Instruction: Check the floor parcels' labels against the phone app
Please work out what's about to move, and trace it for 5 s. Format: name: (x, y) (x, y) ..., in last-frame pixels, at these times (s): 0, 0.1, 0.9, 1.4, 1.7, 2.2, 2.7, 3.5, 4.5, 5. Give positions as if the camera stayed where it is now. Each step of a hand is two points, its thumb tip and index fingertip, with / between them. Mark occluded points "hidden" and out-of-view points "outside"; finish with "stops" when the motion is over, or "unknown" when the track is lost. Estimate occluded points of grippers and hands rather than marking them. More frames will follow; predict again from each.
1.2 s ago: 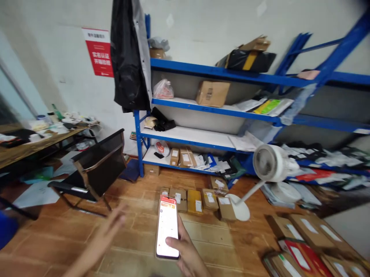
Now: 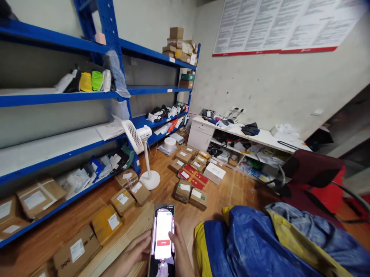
smartphone: (163, 241) (166, 218) (202, 166) (206, 163) (201, 161) (198, 158) (195, 157) (194, 154) (191, 155) (189, 154)
left hand: (151, 236)/(162, 227) (159, 227)/(167, 208) (199, 170)/(196, 163) (205, 166)/(199, 163) (199, 160)/(192, 161) (198, 165)/(187, 159) (196, 163)/(188, 156) (194, 160)/(190, 153) (188, 160)/(186, 153) (186, 159)/(184, 153)
right hand: (171, 230)/(169, 220) (175, 209)/(172, 203) (207, 167)/(203, 159) (210, 152)/(204, 158) (205, 159)/(201, 153) (206, 149)/(197, 150) (204, 152)/(195, 152) (203, 148)/(194, 149) (192, 150)/(189, 152) (192, 151)/(188, 152)

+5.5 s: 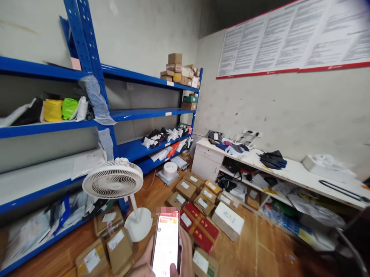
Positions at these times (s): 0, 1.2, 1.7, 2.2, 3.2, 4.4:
smartphone: (166, 245) (161, 250) (163, 252) (165, 254) (164, 259) (145, 236)

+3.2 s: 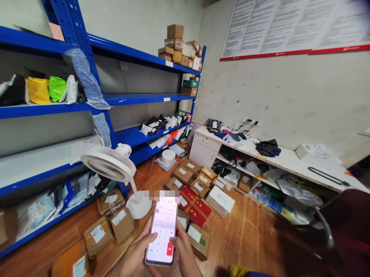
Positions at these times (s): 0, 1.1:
smartphone: (162, 231) (145, 212)
left hand: (156, 232)/(151, 214) (133, 225)/(146, 203)
right hand: (171, 239)/(167, 217) (154, 197)/(149, 204)

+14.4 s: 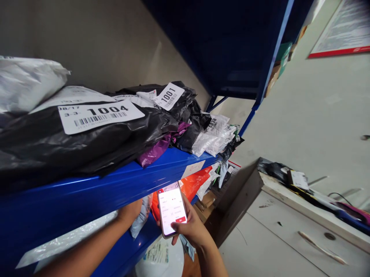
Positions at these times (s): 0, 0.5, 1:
smartphone: (172, 209) (172, 209) (178, 226)
right hand: (169, 228)/(173, 188) (171, 229)/(174, 189) (185, 258)/(184, 205)

